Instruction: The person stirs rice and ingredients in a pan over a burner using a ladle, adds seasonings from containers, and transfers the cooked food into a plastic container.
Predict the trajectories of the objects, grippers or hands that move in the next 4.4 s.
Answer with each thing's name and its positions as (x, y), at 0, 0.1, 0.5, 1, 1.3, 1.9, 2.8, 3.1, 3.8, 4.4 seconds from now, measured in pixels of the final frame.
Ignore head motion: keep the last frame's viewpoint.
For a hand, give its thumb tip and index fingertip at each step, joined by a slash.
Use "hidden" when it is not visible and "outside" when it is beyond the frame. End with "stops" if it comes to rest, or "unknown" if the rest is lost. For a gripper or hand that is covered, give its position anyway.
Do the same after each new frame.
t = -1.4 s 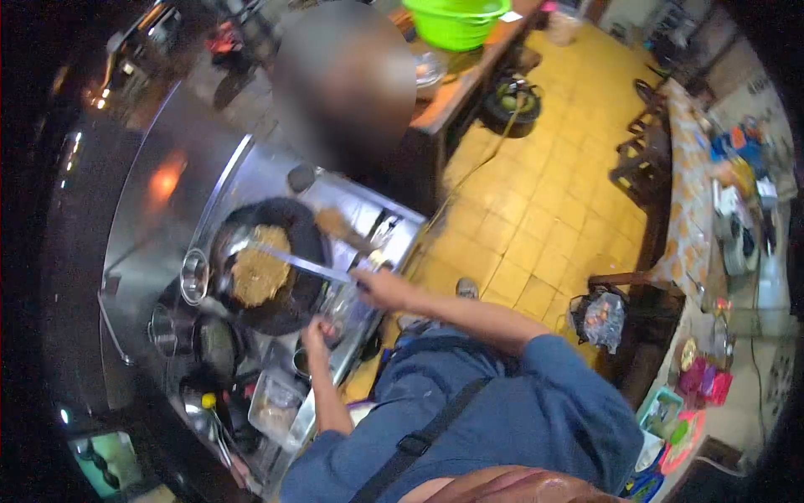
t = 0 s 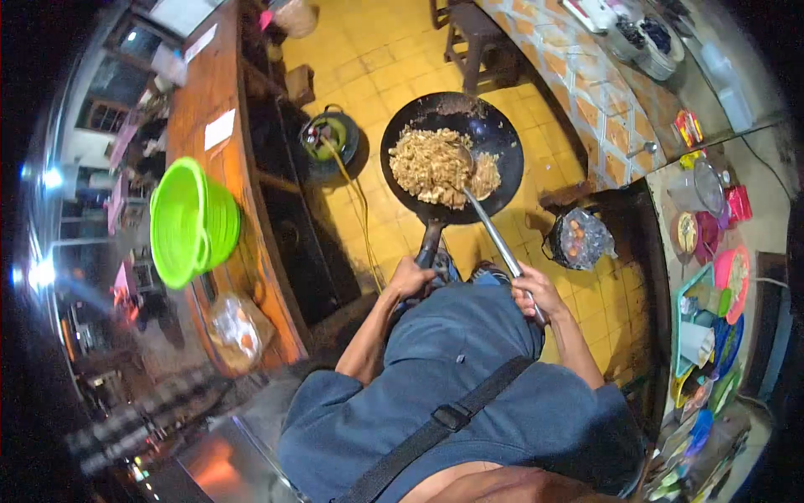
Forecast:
black wok with fried rice: (452, 160) (458, 140) (498, 76) (535, 37) (522, 31) (497, 26) (494, 30) (494, 32) (500, 28) (490, 27)
long metal ladle: (490, 230) (497, 207) (528, 135) (603, 81) (590, 87) (592, 92) (588, 89) (603, 107) (633, 111) (547, 42)
left hand: (435, 270)/(429, 268) (425, 251)/(420, 247) (442, 158)/(438, 156) (465, 86)/(464, 86) (447, 70)/(445, 69) (425, 67)/(423, 66) (428, 70)/(425, 71) (433, 78)/(430, 78) (497, 79)/(493, 81) (546, 99)/(537, 100)
right hand: (515, 280)/(510, 257) (514, 268)/(513, 240) (524, 188)/(531, 168) (582, 104)/(593, 101) (559, 89)/(577, 99) (539, 102)/(566, 102) (547, 110)/(573, 111) (563, 122)/(587, 126) (618, 136)/(628, 134) (591, 89)/(587, 80)

